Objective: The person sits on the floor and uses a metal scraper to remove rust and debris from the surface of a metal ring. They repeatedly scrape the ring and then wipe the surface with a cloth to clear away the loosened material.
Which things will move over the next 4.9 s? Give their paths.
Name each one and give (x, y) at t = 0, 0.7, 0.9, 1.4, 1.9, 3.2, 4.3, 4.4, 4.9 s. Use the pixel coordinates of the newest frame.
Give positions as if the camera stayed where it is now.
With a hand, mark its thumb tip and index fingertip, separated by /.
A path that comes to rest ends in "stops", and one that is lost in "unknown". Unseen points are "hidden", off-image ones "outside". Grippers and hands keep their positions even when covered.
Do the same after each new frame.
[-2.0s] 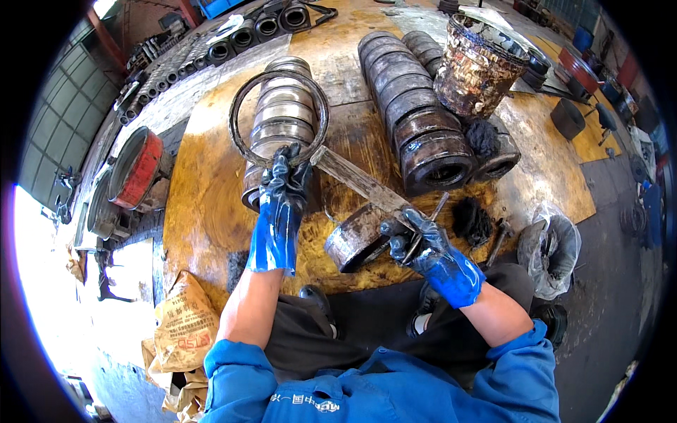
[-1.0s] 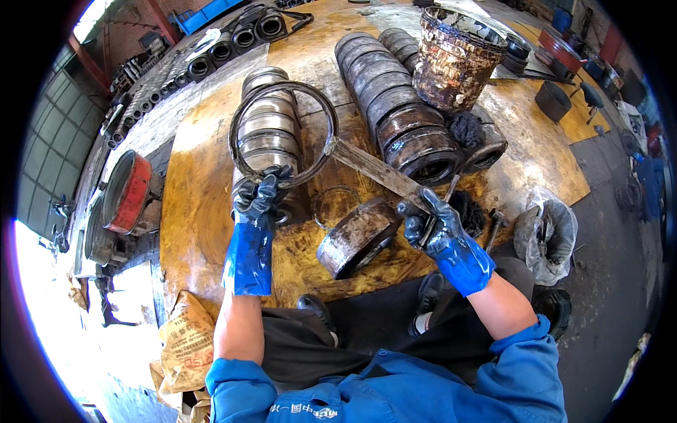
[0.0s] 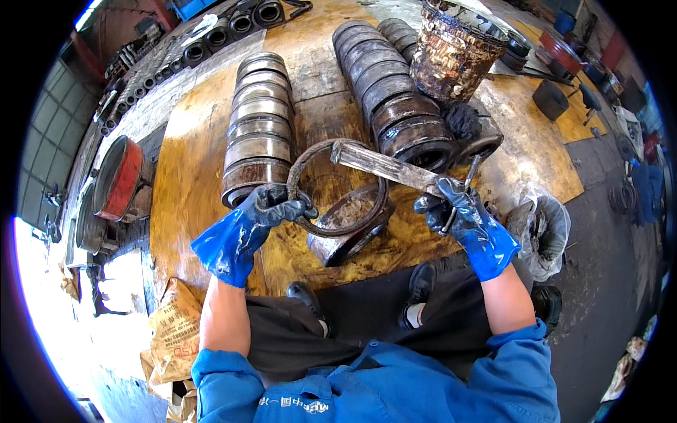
thick dark metal ring: (337, 188) (340, 193) (340, 184) (331, 184) (329, 181) (270, 108) (304, 165) (311, 175) (321, 208)
flat metal scraper with cross rod: (396, 172) (407, 156) (484, 126) (544, 249) (546, 298) (323, 174) (375, 158) (377, 163) (369, 192)
left hand: (301, 207)/(307, 204) (303, 205)/(310, 200) (304, 197)/(312, 195) (292, 200)/(297, 198) (298, 194)/(303, 190) (266, 157)/(283, 154) (272, 182)/(278, 178) (272, 183)/(278, 180) (285, 206)/(283, 193)
right hand: (442, 178)/(429, 186) (468, 168)/(449, 174) (523, 160)/(510, 162) (540, 265)/(542, 262) (549, 294)/(547, 292) (344, 203)/(329, 199) (412, 177)/(396, 179) (413, 180)/(400, 184) (405, 197)/(390, 200)

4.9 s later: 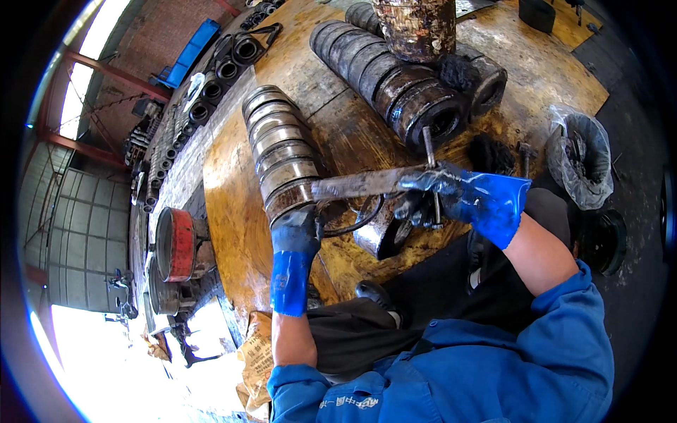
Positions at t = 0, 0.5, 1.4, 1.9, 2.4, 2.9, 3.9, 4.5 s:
thick dark metal ring: (349, 209) (334, 169) (343, 184) (338, 190) (319, 196) (337, 202) (292, 175) (278, 167)
flat metal scraper with cross rod: (372, 183) (384, 157) (374, 173) (360, 220) (368, 172) (372, 178) (367, 194) (357, 198)
left hand: (316, 219)/(311, 208) (310, 199)/(310, 192) (336, 135)/(316, 144) (328, 165)/(317, 162) (299, 190)/(293, 192) (314, 200)/(310, 204) (284, 205)/(284, 198) (269, 201)/(275, 190)
right hand: (406, 176)/(397, 183) (412, 163)/(402, 166) (399, 194)/(391, 184) (395, 232)/(388, 226) (409, 192)/(384, 176) (409, 189)/(392, 181) (383, 205)/(375, 209) (385, 204)/(375, 213)

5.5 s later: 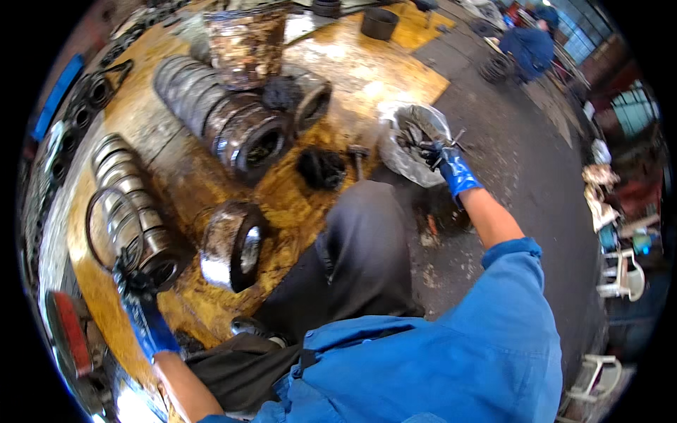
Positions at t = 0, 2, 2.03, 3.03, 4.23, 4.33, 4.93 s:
thick dark metal ring: (114, 231) (103, 222) stops
flat metal scraper with cross rod: (421, 141) (164, 236) (163, 235) (167, 234) (168, 226) (165, 229) (177, 222)
left hand: (126, 280)/(130, 266) (118, 253)/(117, 244) (119, 252)/(119, 244) (125, 252)/(125, 243) (124, 256)/(124, 246) (124, 255)/(124, 245) (121, 254)/(120, 242)
right hand: (429, 137)/(422, 139) (207, 259)/(185, 239) (206, 258)/(186, 239) (207, 254)/(192, 240) (201, 247)/(192, 237) (202, 249)/(190, 236) (225, 221)/(206, 219)

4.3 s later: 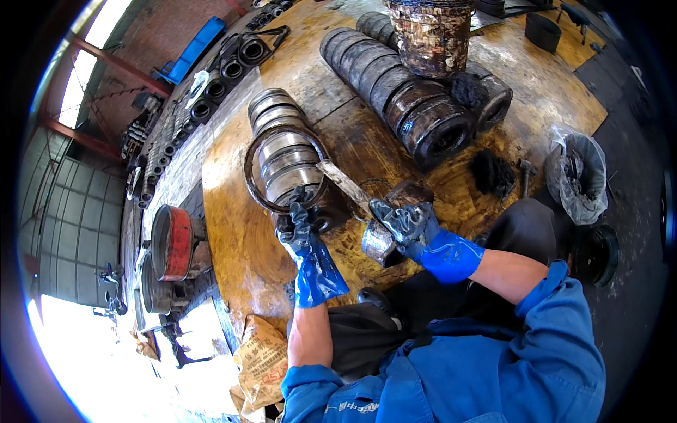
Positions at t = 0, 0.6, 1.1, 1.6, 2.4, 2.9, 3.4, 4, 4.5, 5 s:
thick dark metal ring: (287, 169) (287, 165) (304, 165) (350, 192) (348, 184) (342, 182) (351, 178) (334, 158) (330, 132) outside
flat metal scraper with cross rod: (352, 190) (362, 186) (375, 169) (383, 168) (362, 201) (361, 188) (400, 162) (533, 82) (587, 188) (585, 197)
left hand: (300, 202)/(300, 192) (297, 200)/(298, 189) (304, 201)/(306, 193) (326, 215)/(336, 211) (335, 208)/(337, 202) (341, 208)/(342, 204) (345, 213)/(345, 205) (317, 192)/(326, 184) (316, 166)/(323, 156) (386, 1)/outside
right hand: (387, 220)/(377, 205) (412, 200)/(393, 192) (415, 198)/(398, 183) (432, 185)/(410, 175) (411, 227)/(392, 210) (410, 227)/(394, 204) (422, 186)/(416, 168) (546, 116)/(539, 105) (594, 213)/(584, 206) (589, 221)/(585, 217)

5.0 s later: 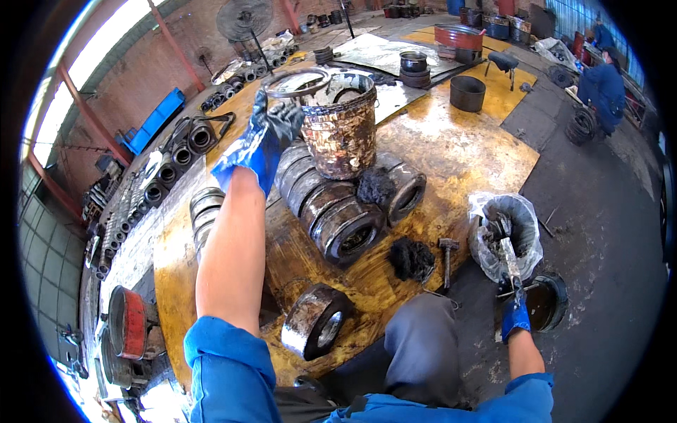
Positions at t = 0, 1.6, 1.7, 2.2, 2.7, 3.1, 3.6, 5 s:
flat metal scraper with cross rod: (509, 257) (488, 187) (391, 202) (290, 272) (287, 277) (289, 291) (291, 300) (273, 253)
thin metal retaining ring: hidden (294, 300) (294, 300) (294, 300) (294, 300) (294, 300) (298, 308) (271, 289)
left hand: (271, 125)/(286, 117) (233, 314)/(237, 301) (240, 317)/(245, 307) (280, 347)/(284, 346) (278, 337)/(282, 334) (290, 329)/(295, 327) (288, 330)/(293, 327) (265, 304)/(270, 301)
right hand: (517, 278)/(512, 276) (505, 214)/(493, 210) (429, 229)/(423, 226) (307, 278)/(304, 272) (293, 266)/(294, 268) (289, 277)/(295, 281) (292, 286)/(299, 289) (285, 238)/(290, 244)

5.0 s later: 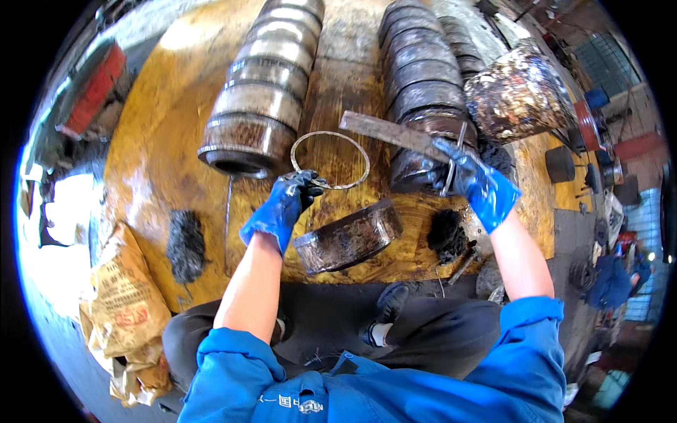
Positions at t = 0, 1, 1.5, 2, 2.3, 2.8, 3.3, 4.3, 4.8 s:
flat metal scraper with cross rod: (397, 135) (403, 177) (467, 174) (406, 188) (404, 182) (442, 169) (459, 177) (415, 243) (427, 227)
thin metal retaining ring: (330, 160) (319, 44) (334, 117) (284, 50) (301, 55) (342, 90) (360, 138) (362, 167) (348, 118)
left hand: (308, 172)/(315, 172) (280, 137)/(282, 126) (259, 175)/(262, 157) (249, 132)/(256, 116) (263, 141)/(269, 122) (286, 159)/(288, 154) (292, 184)/(298, 181) (299, 197)/(305, 197) (285, 156)/(288, 149)
right hand: (439, 142)/(425, 148) (455, 203)/(432, 212) (504, 203)/(487, 217) (446, 219)/(412, 231) (438, 215)/(408, 219) (466, 206)/(441, 206) (488, 215)/(460, 213) (432, 286)/(434, 265) (466, 253)/(445, 242)

